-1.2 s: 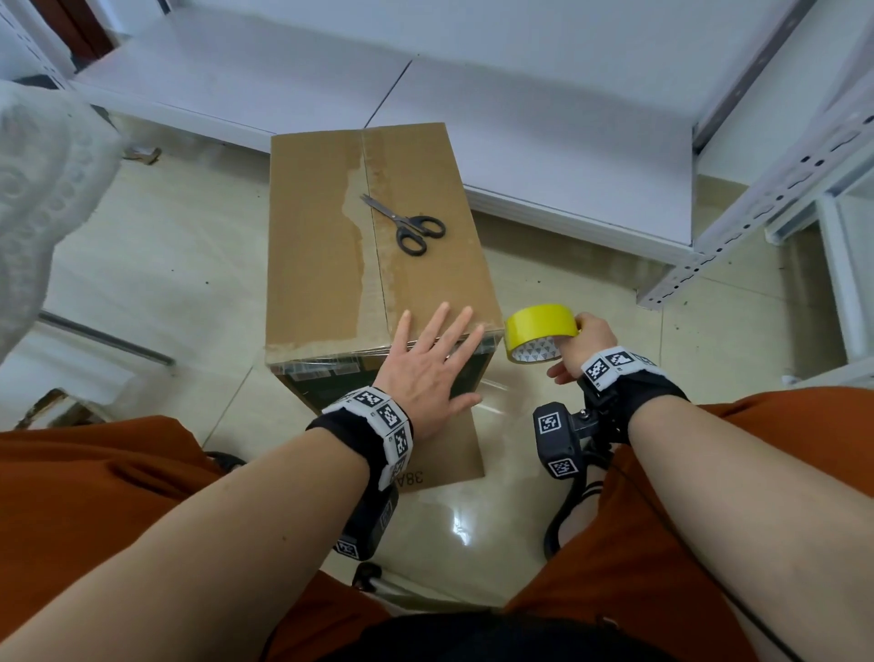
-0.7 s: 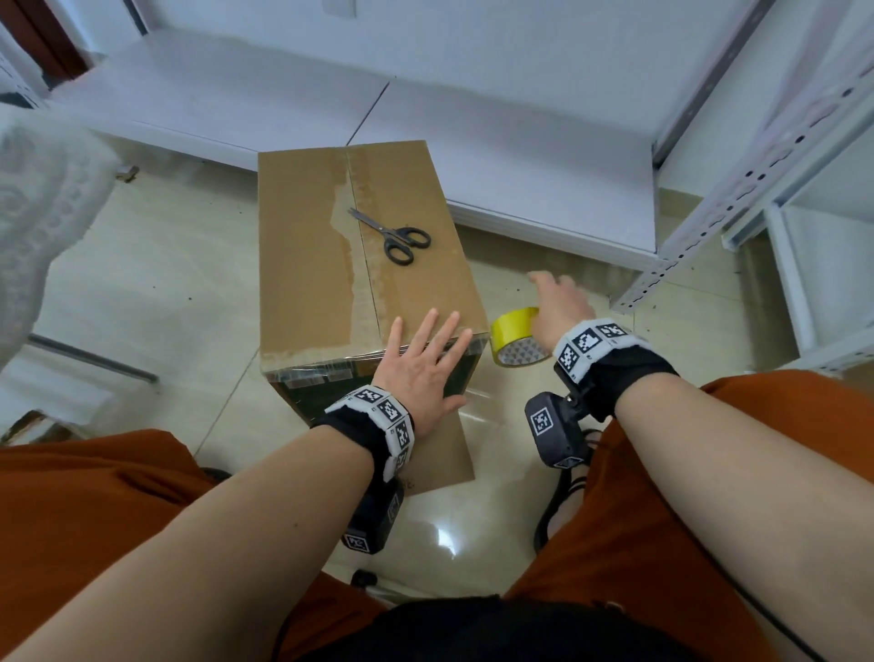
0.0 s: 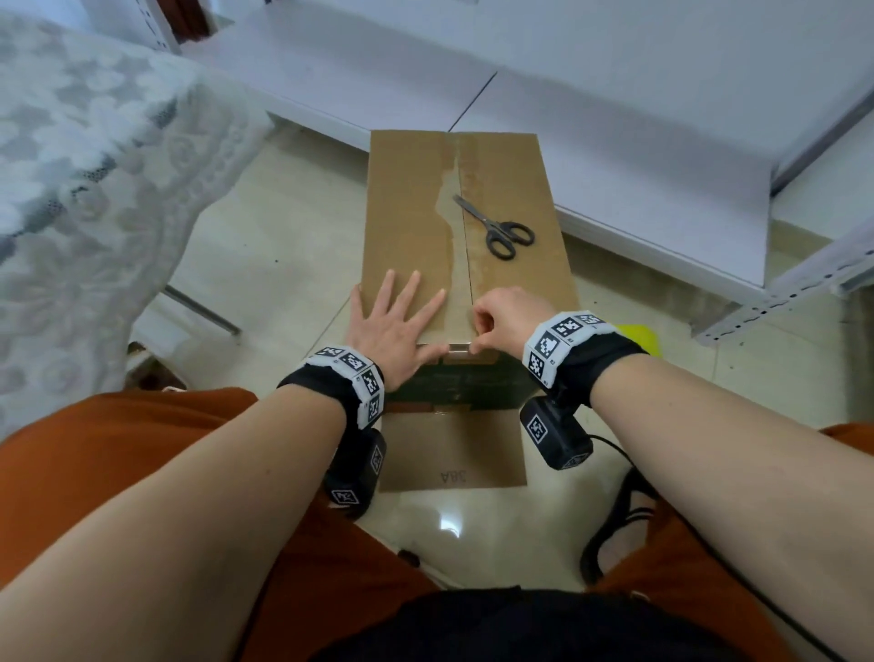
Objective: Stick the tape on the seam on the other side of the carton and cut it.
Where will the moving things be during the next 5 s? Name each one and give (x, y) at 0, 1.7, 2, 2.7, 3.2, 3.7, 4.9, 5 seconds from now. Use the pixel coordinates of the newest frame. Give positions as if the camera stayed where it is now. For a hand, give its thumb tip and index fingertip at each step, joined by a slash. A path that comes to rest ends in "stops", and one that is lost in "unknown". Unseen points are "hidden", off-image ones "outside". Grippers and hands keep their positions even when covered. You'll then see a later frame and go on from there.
black-handled scissors: (494, 228) (494, 228) (494, 228) (494, 228) (494, 228) (494, 228) (503, 241) (519, 259)
yellow tape roll: (638, 341) (638, 341) (638, 341) (622, 355) (630, 343) (646, 334) (594, 327) (595, 329)
left hand: (452, 342)/(445, 287) (359, 320)/(361, 319) (431, 301)/(450, 256) (568, 347)/(586, 297) (592, 348)/(598, 319) (593, 348)/(593, 326) (520, 263)/(512, 242) (540, 278)/(524, 256)
right hand: (468, 347)/(481, 339) (476, 352)/(479, 338) (514, 350)/(516, 327) (579, 361)/(615, 341) (598, 362)/(633, 370) (603, 347)/(635, 358) (582, 331)/(593, 330) (583, 334)/(599, 328)

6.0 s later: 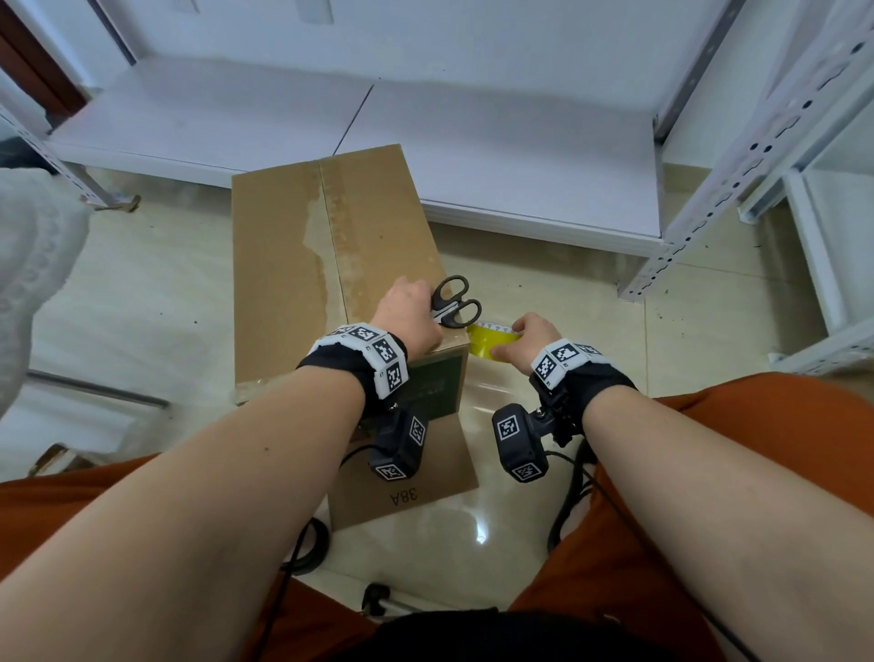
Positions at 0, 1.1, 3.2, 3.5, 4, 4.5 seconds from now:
black-handled scissors: (442, 308) (476, 329) hidden (520, 313) (521, 268) (501, 292)
yellow tape roll: (493, 340) (496, 361) (520, 359) (520, 385) (464, 362) (407, 356)
left hand: (436, 329)/(433, 307) (463, 296)/(459, 306) (494, 358)/(498, 367) (497, 370)/(506, 378) (470, 317)/(460, 339) (394, 306)/(385, 334)
right hand: (492, 351)/(516, 329) (495, 339)/(497, 339) (530, 295)/(531, 302) (547, 311)/(555, 313) (512, 303)/(512, 311) (480, 320)/(476, 321)

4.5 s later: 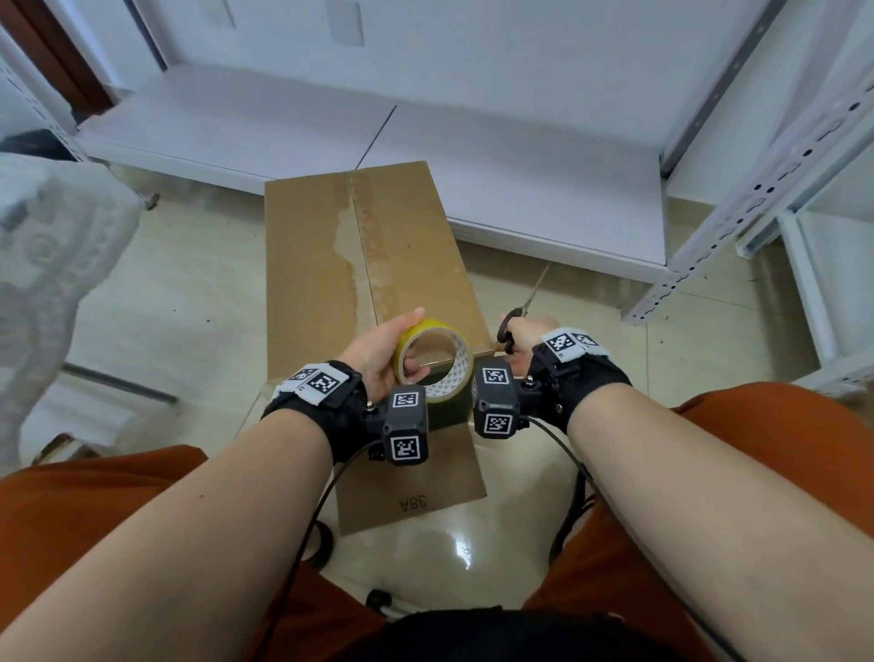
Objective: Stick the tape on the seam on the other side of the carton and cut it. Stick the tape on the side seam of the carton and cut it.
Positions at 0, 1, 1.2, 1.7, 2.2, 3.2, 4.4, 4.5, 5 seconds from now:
brown cardboard carton: (369, 284) (369, 284) (369, 284) (369, 284) (369, 284) (380, 304) (420, 302) (420, 296) (424, 275)
black-handled scissors: (524, 306) (512, 298) (503, 293) (483, 272) (430, 291) (421, 368) stops
yellow tape roll: (433, 362) (428, 364) (426, 362) (374, 327) (329, 292) (366, 223) stops
left hand: (423, 313)/(414, 340) (418, 318)/(414, 342) (416, 316)/(413, 341) (384, 299)/(394, 310) (377, 322)/(360, 304) (315, 251)/(266, 278) (416, 332)/(312, 336) (414, 331)/(308, 347) (395, 264)/(307, 282)
right hand: (502, 332)/(500, 332) (495, 339)/(508, 330) (474, 330)/(496, 323) (461, 300)/(472, 311) (429, 302)/(449, 309) (429, 330)/(466, 375) (486, 275)/(529, 241) (489, 268)/(540, 229) (523, 248)/(564, 251)

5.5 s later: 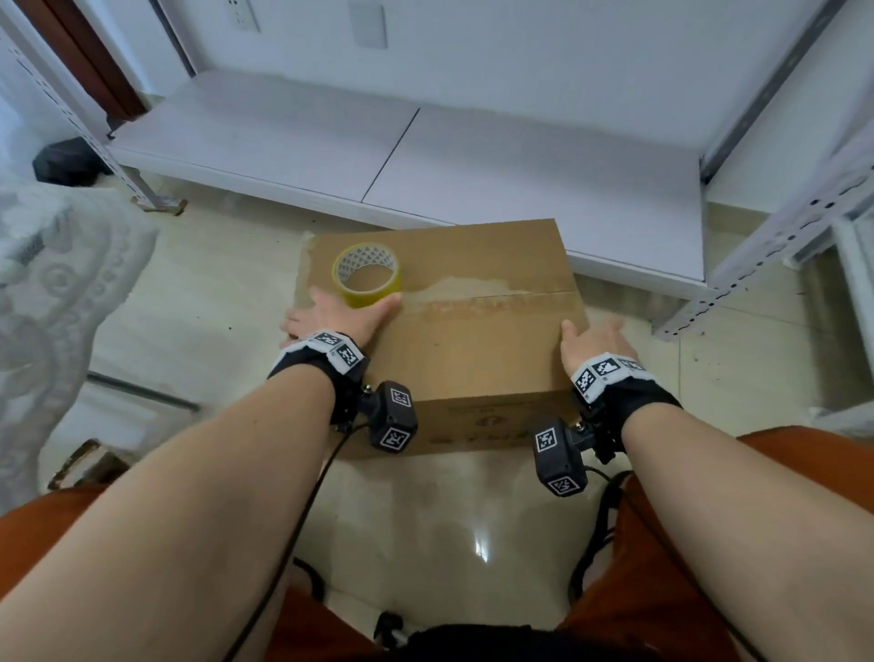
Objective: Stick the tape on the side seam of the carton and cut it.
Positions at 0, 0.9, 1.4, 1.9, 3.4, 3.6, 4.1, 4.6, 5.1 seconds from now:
brown cardboard carton: (444, 314) (429, 333) (418, 330) (426, 302) (416, 311) stops
yellow tape roll: (366, 276) (366, 276) (366, 276) (366, 276) (357, 334) (355, 339) (387, 322) (372, 311) (367, 303)
right hand: (573, 324)/(612, 335) (483, 279)/(518, 243) (492, 256)/(526, 276) (498, 284)/(524, 297) (379, 334)/(363, 327) (392, 344)/(377, 344) (384, 282)/(381, 310) (390, 352)/(378, 341) (369, 339)/(373, 343)

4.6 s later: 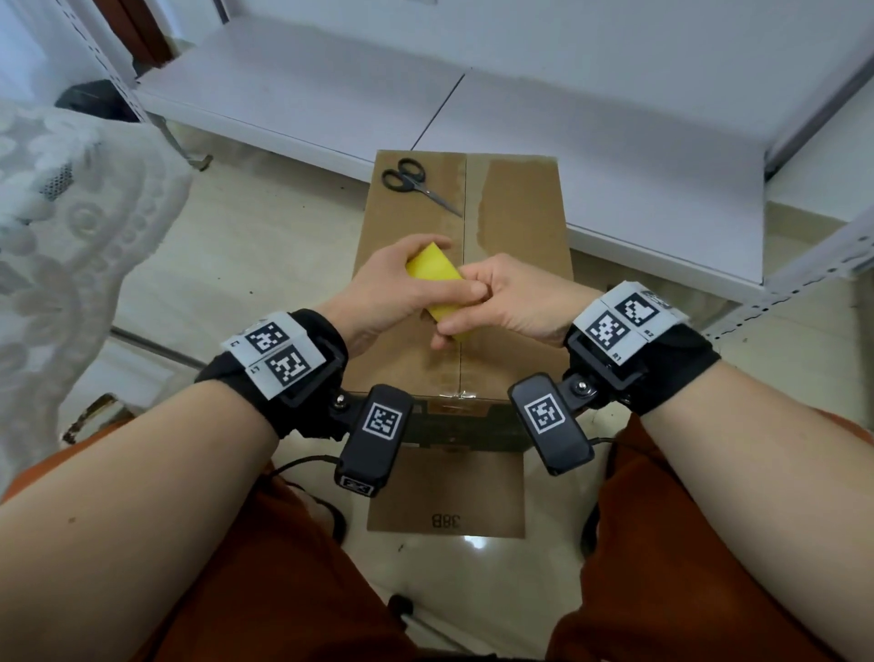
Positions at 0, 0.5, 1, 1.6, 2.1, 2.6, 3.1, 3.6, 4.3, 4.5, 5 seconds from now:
yellow tape roll: (440, 284) (434, 274) (447, 285) (446, 286) (462, 290) (459, 286) (456, 269) (474, 266) (470, 256) (467, 257) (476, 266)
left hand: (481, 283)/(460, 245) (428, 227)/(462, 264) (414, 236)/(449, 234) (419, 251)/(447, 278) (441, 239)/(460, 274) (451, 244)/(463, 278) (423, 218)/(440, 238) (496, 303)/(461, 202) (480, 307)/(461, 229) (469, 262)/(466, 235) (471, 242)/(471, 224)
right hand: (443, 332)/(430, 319) (424, 315)/(427, 320) (434, 297)/(417, 302) (423, 297)/(440, 310) (440, 292)/(445, 313) (462, 248)/(443, 282) (443, 261)/(433, 294) (473, 223)/(452, 256) (458, 266)/(439, 258) (462, 250)/(430, 251) (471, 223)/(444, 265)

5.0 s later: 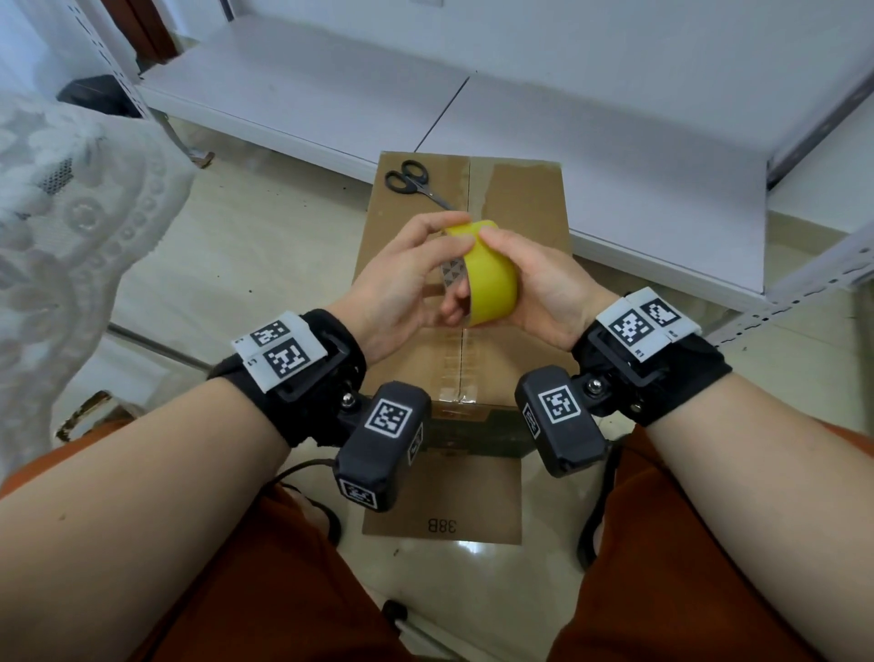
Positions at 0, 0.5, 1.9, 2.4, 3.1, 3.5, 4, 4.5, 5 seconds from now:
yellow tape roll: (481, 272) (487, 272) (485, 282) (481, 267) (477, 248) (475, 243) (474, 245) (473, 248) (468, 282)
left hand: (474, 247)/(475, 228) (504, 272)/(478, 234) (501, 316)/(483, 238) (491, 313)/(469, 222) (484, 296)/(469, 208) (489, 283)/(468, 201) (485, 293)/(465, 205) (489, 301)/(461, 208) (473, 285)/(455, 276)
right hand: (476, 227)/(447, 268) (473, 212)/(472, 235) (473, 240)/(454, 235) (473, 253)/(462, 226) (477, 254)/(462, 232) (475, 261)/(465, 229) (487, 247)/(471, 224) (498, 245)/(463, 232) (459, 242)/(472, 261)

